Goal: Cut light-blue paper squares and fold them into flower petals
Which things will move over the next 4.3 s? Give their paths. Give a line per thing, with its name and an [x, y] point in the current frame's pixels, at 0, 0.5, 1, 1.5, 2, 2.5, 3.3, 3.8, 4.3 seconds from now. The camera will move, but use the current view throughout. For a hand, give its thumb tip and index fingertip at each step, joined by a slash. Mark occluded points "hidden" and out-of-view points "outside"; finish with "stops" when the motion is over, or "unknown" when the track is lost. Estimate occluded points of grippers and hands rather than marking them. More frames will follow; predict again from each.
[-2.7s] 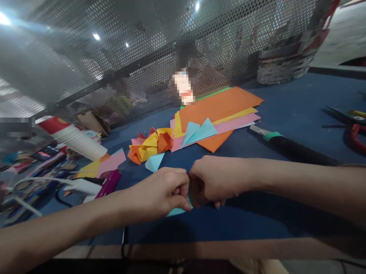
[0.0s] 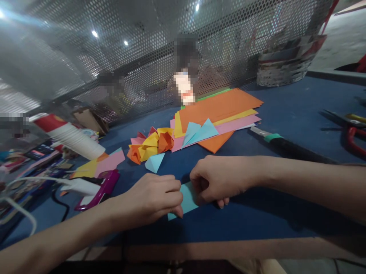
light-blue paper square: [187, 199] [181, 200] [181, 197] [184, 198] [187, 200] [186, 200] [165, 206] [169, 195] [167, 185]
left hand: [185, 207]/[175, 210] [171, 210]/[161, 215] [173, 235]/[186, 219] [157, 229]/[175, 217] [155, 213]/[168, 217] [172, 159]/[178, 166] [171, 204]/[184, 165] [168, 190]/[181, 162] [162, 183]/[176, 156]
right hand: [205, 201]/[205, 203] [203, 202]/[203, 201] [192, 210]/[201, 198] [204, 207]/[212, 199] [196, 181]/[206, 176] [199, 204]/[192, 185] [174, 186]/[173, 190] [184, 180]/[166, 181] [184, 175]/[176, 175]

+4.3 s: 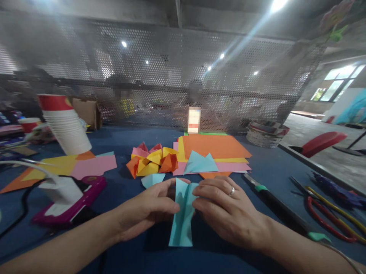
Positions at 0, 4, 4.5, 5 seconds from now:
light-blue paper square: [184, 213] [188, 221] stops
right hand: [203, 206]/[193, 204] [198, 213]/[205, 215] [201, 217]/[203, 209] [199, 221]/[206, 221]

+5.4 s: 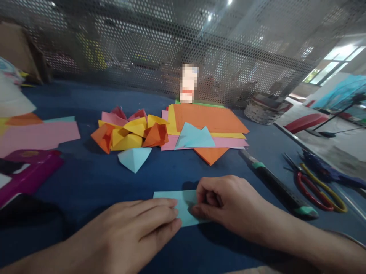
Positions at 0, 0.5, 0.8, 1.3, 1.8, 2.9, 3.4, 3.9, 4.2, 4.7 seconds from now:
light-blue paper square: [183, 207] [178, 208] [177, 208] [180, 211] [181, 212] [186, 212] [192, 214] [192, 211] [191, 210] [189, 212]
right hand: [197, 207]/[205, 207] [192, 219]/[197, 219] [186, 225]/[198, 226] [194, 230]/[217, 238] [211, 227]/[235, 233] [201, 234]/[206, 222] [206, 235]/[206, 222] [208, 235]/[207, 220] stops

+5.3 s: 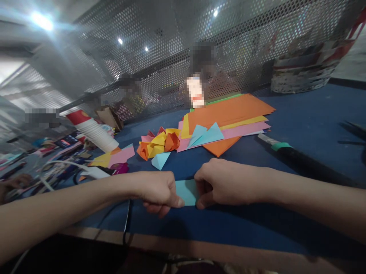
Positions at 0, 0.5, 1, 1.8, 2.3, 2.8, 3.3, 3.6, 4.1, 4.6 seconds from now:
left hand: [182, 205]/[162, 216] [178, 205]/[155, 217] [172, 207]/[147, 220] [181, 199]/[150, 214] [188, 205]/[161, 218] [166, 206]/[139, 219] [189, 206]/[158, 221] [186, 206]/[160, 218] [171, 207]/[145, 219] [174, 172]/[160, 185]

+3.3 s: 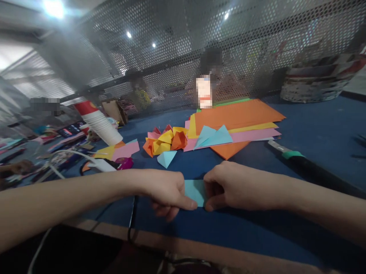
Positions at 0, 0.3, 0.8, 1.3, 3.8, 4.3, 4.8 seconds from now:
light-blue paper square: [194, 193] [195, 192] [191, 193] [190, 193] [199, 190] [191, 185] [186, 194]
left hand: [198, 208]/[167, 220] [194, 207]/[169, 218] [179, 206]/[154, 217] [184, 172]/[169, 183] unknown
right hand: [209, 210]/[215, 203] [210, 210]/[215, 202] [210, 210]/[216, 204] [209, 210]/[215, 203] [218, 189]/[215, 179] [199, 180]/[199, 164] [205, 202]/[201, 176]

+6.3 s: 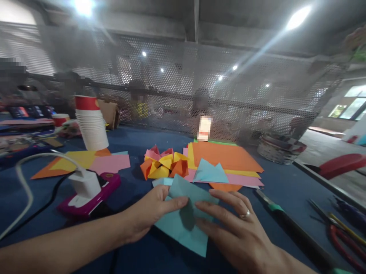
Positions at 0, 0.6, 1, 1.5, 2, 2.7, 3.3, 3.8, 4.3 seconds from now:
light-blue paper square: [186, 215] [183, 217] [189, 225] [193, 219] [192, 219] [192, 215] [193, 215] [195, 219] [195, 221]
left hand: [194, 199]/[199, 199] [194, 198]/[194, 204] [180, 210]/[192, 198] [183, 261]/[196, 260] [186, 263]/[197, 261] [190, 273]/[203, 251] outside/[204, 255] [187, 273]/[203, 260] outside/[203, 263]
right hand: [211, 226]/[200, 224] [201, 232]/[192, 237] [208, 234]/[198, 245] [207, 246]/[205, 246] [199, 232]/[210, 231] [202, 230]/[209, 231] [202, 231]/[208, 227] [213, 233]/[204, 210] [199, 255]/[199, 213]

